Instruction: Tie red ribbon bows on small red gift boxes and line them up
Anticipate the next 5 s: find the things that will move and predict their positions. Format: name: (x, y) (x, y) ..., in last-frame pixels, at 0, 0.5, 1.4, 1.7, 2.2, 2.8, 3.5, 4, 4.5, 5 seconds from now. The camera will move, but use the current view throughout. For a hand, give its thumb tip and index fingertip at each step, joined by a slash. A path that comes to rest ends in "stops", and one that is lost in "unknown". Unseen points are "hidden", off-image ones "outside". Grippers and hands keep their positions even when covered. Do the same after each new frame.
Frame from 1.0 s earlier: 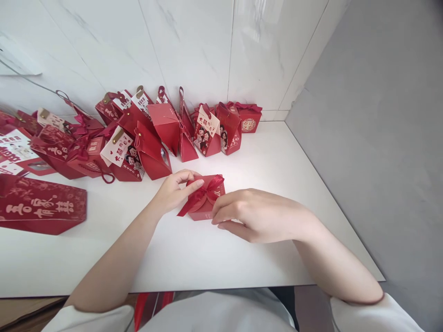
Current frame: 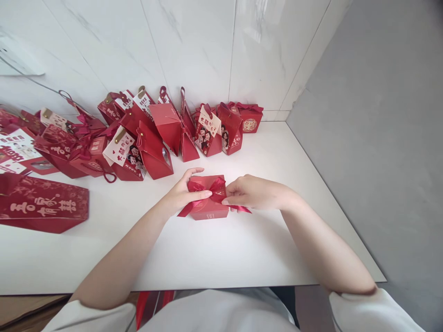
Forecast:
red gift box with ribbon bow and white double-happiness label: (209, 197) (209, 197) (206, 197) (206, 198) (208, 194) (208, 193) (208, 187) stops
left hand: (212, 192)/(204, 170) (212, 193)/(207, 173) (196, 185)/(199, 186) (195, 185)/(202, 183) (195, 178)/(193, 176) (191, 178)/(189, 191) (189, 176)/(192, 181) (189, 177)/(196, 181) (187, 177)/(194, 171) (188, 176)/(195, 171)
right hand: (226, 200)/(239, 205) (232, 202)/(245, 210) (220, 180)/(217, 181) (218, 183)/(216, 178) (223, 175)/(226, 177) (220, 173)/(226, 184) (219, 169)/(220, 176) (219, 167)/(217, 176) (219, 167)/(215, 171) (221, 166)/(216, 170)

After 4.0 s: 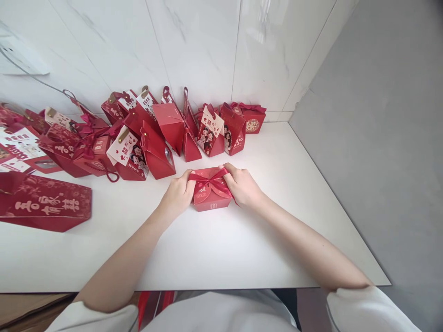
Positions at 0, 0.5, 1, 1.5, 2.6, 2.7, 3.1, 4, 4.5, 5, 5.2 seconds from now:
red gift box with ribbon bow and white double-happiness label: (211, 189) (210, 186) (211, 186) (210, 186) (212, 190) (213, 191) (213, 192) (220, 178) (222, 161) (226, 165) (227, 166)
left hand: (192, 177)/(199, 181) (190, 178)/(197, 171) (191, 176)/(197, 171) (191, 176)/(198, 170) (197, 177)/(201, 171) (199, 179)/(202, 170) (204, 180)/(206, 171) (211, 197)/(208, 161) (206, 165)/(213, 158) (214, 175)/(216, 165) (214, 175)/(217, 168)
right hand: (222, 167)/(219, 176) (223, 167)/(218, 171) (224, 166)/(219, 170) (224, 166)/(219, 169) (223, 169)/(222, 171) (222, 170)/(222, 170) (220, 172)/(222, 169) (236, 200)/(220, 166) (233, 174)/(233, 157) (240, 171)/(241, 156) (240, 173)/(242, 158)

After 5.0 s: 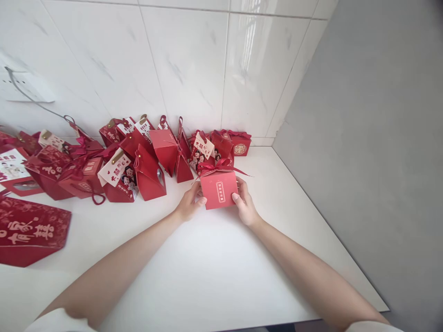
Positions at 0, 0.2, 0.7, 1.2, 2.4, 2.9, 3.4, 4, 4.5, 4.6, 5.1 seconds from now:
red gift box with ribbon bow and white double-happiness label: (219, 186) (219, 187) (216, 178) (220, 184) (213, 184) (222, 178) (208, 182) (207, 181) (213, 183) (213, 183) (209, 178)
left hand: (206, 196)/(209, 186) (207, 196)/(210, 189) (215, 200)/(206, 177) (207, 194)/(212, 181) (201, 188)/(208, 181) (206, 189)/(209, 182) (200, 188)/(206, 182) (183, 176)/(212, 191) (195, 181)/(215, 191) (194, 180)/(215, 190) (186, 175)/(213, 181)
right hand: (232, 192)/(232, 177) (232, 193)/(234, 179) (221, 201)/(237, 176) (233, 193)/(231, 172) (225, 201)/(232, 173) (232, 196)/(240, 175) (224, 204)/(226, 181) (224, 206)/(228, 181) (225, 203)/(229, 178) stops

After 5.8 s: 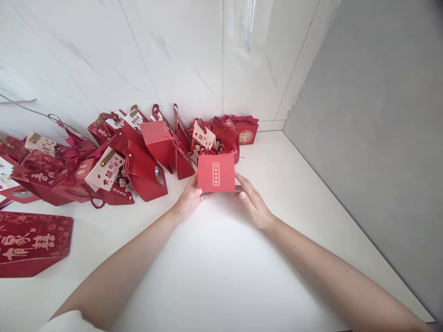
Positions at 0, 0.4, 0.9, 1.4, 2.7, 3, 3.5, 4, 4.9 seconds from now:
red gift box with ribbon bow and white double-happiness label: (216, 172) (226, 181) (225, 179) (225, 177) (221, 182) (222, 182) (223, 184) (219, 184) (225, 178)
left hand: (201, 188)/(206, 170) (211, 203)/(206, 166) (210, 200)/(206, 167) (210, 195)/(210, 170) (220, 209)/(204, 168) (221, 208)/(206, 168) (221, 208)/(204, 170) (206, 194)/(202, 166) (214, 200)/(209, 173)
right hand: (239, 193)/(233, 172) (238, 191)/(231, 171) (240, 190)/(235, 169) (240, 191)/(239, 167) (237, 203)/(234, 177) (237, 201)/(234, 177) (239, 203)/(231, 178) (235, 201)/(234, 170) (224, 208)/(251, 171)

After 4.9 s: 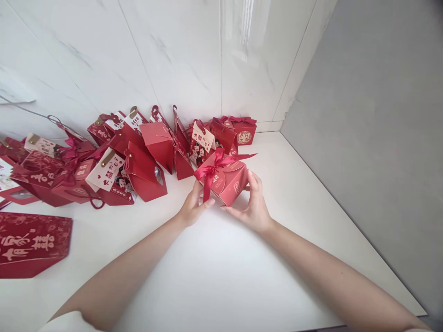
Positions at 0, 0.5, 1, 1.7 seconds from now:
red gift box with ribbon bow and white double-happiness label: (224, 178) (213, 181) (218, 183) (219, 178)
left hand: (214, 199)/(209, 173) (201, 193)/(202, 172) (199, 185)/(209, 177) (200, 183)/(210, 176)
right hand: (224, 207)/(249, 170) (233, 195)/(243, 169) (232, 198)/(232, 171) (225, 203)/(246, 164)

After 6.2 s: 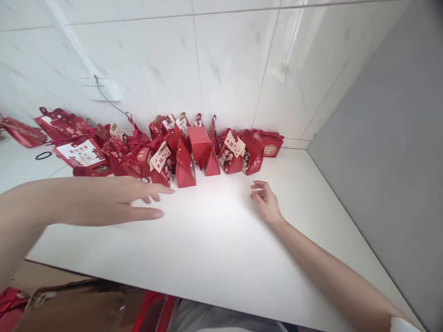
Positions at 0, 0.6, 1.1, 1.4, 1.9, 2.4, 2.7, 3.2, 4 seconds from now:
red gift box with magenta bow and round gold emblem: (271, 145) (269, 141) (273, 145) (284, 152) (260, 235) (260, 235) (260, 235) (255, 218) (253, 202)
right hand: (255, 191)/(255, 184) (266, 140)/(268, 131) (267, 135)/(268, 131) (279, 144)/(281, 139) (294, 165)/(286, 158) (275, 206)/(284, 212) (280, 228)/(277, 219) (280, 200)/(276, 206) (269, 204)/(256, 206)

